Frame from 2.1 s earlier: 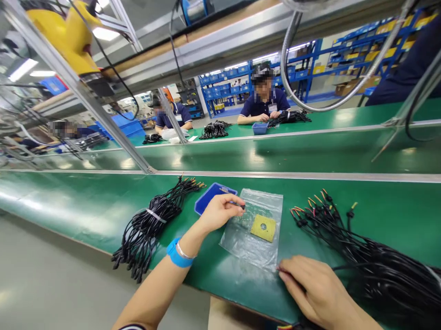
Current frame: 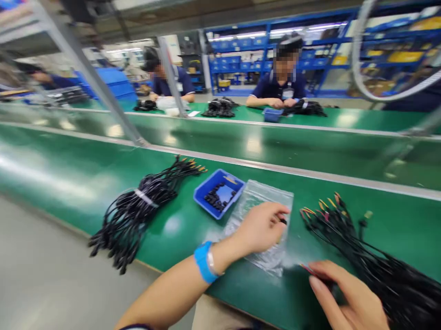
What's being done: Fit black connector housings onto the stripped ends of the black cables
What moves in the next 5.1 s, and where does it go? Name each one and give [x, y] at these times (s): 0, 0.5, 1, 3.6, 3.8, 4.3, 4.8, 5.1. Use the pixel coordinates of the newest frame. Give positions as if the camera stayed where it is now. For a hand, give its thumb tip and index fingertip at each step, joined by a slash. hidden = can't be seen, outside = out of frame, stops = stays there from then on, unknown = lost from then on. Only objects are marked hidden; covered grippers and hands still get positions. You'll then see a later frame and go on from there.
small black connector housing: [283, 221] [310, 277] [306, 276] [318, 294] [315, 290] [321, 299] stops
left hand: [283, 229]/[292, 220] [318, 288]/[307, 270] [309, 282]/[307, 273] [324, 303]/[320, 290] [318, 295]/[313, 284] [322, 304]/[327, 296] [323, 304]/[327, 295] [329, 308]/[331, 298]
right hand: [316, 283]/[310, 274] [327, 284]/[324, 286] [323, 283]/[318, 293] [334, 299]/[329, 313] [338, 296]/[327, 298] [339, 302]/[336, 318] [337, 302]/[329, 306] [338, 303]/[332, 311]

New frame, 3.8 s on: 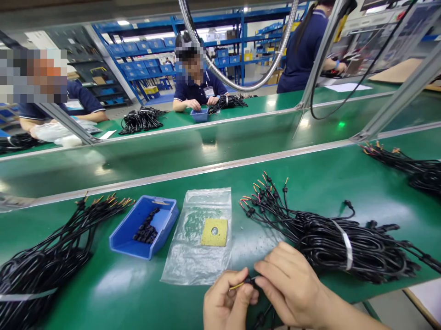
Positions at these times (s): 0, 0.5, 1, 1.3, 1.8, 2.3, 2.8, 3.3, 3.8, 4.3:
black cable bundle with white band: [332, 244] [332, 244] [332, 244] [332, 244] [332, 244] [332, 244] [332, 244] [331, 232] [350, 260] outside
small black connector housing: [251, 280] [256, 286] [256, 283] [258, 284] [255, 276] [255, 281] [261, 283] [269, 287] hidden hidden
left hand: [252, 285]/[250, 274] [258, 291]/[260, 280] [259, 290]/[259, 278] [263, 290]/[263, 279] [245, 280]/[235, 264] [240, 278]/[236, 270] [251, 291]/[257, 273] [261, 278]/[267, 265] [296, 295]/outside outside/[316, 277]
right hand: [264, 277]/[259, 283] [267, 280]/[270, 295] [267, 280]/[263, 288] [268, 280]/[266, 291] [266, 275]/[261, 281] [264, 279]/[258, 283] [344, 277]/[328, 211] [347, 259]/[327, 216] [367, 286]/[347, 245] outside

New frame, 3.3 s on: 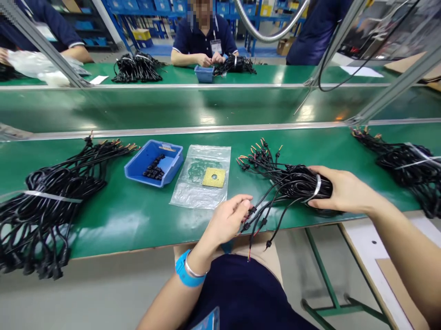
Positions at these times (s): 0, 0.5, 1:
black cable bundle with white band: [305, 183] [312, 191] [327, 249]
left hand: [248, 202]/[253, 200] [271, 207]/[298, 233] [282, 218]/[288, 195]
right hand: [311, 200]/[305, 173] [319, 207]/[314, 188] [336, 258]/[337, 229]

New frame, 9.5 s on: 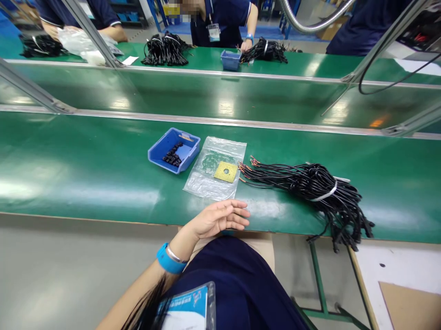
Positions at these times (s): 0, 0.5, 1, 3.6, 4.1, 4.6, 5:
black cable with stripped end: hidden hidden hidden hidden hidden [254, 185] [244, 190]
left hand: [235, 208]/[245, 207] [235, 209]/[245, 207] [242, 223]/[251, 213] [184, 164]/[188, 163] [177, 160]/[186, 158] [186, 150]/[188, 149] [216, 170]/[213, 169]

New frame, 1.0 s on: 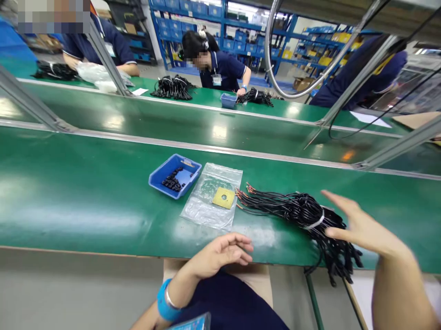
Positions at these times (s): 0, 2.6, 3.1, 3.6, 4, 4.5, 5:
black cable with stripped end: hidden hidden hidden [252, 211] [242, 217] [243, 224] [246, 227]
left hand: [243, 253]/[250, 242] [184, 188]/[187, 187] [177, 184]/[186, 183] [191, 177]/[192, 176] [219, 198]/[215, 196] [219, 199]/[216, 194] [227, 199]/[237, 194]
right hand: [318, 222]/[315, 198] [240, 232]/[240, 231] [244, 228]/[241, 230] [248, 228]/[249, 219] [247, 221]/[246, 221] [246, 228]/[244, 225] [249, 231]/[246, 229]

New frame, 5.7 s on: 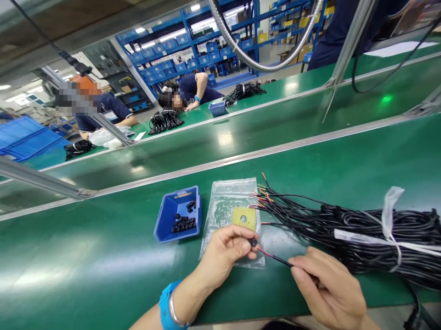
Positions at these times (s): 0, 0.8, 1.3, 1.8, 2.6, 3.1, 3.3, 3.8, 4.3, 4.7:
small black connector housing: [253, 242] [253, 244] [254, 246] [255, 249] [268, 264] [272, 263] [273, 265] stops
left hand: [255, 245]/[252, 237] [254, 246]/[254, 240] [254, 248]/[257, 243] [254, 251]/[258, 246] [278, 276]/[273, 265] [281, 275]/[271, 263] [284, 277]/[274, 266] [288, 276]/[277, 269] [289, 277]/[279, 272] [289, 279]/[281, 271]
right hand: [299, 267]/[291, 267] [297, 262]/[290, 263] [294, 262]/[291, 262] [295, 263]/[292, 261] [285, 265]/[280, 269] [288, 266]/[282, 273] [288, 268]/[282, 276] [288, 266]/[282, 269] [287, 267]/[282, 271] [288, 267]/[282, 274]

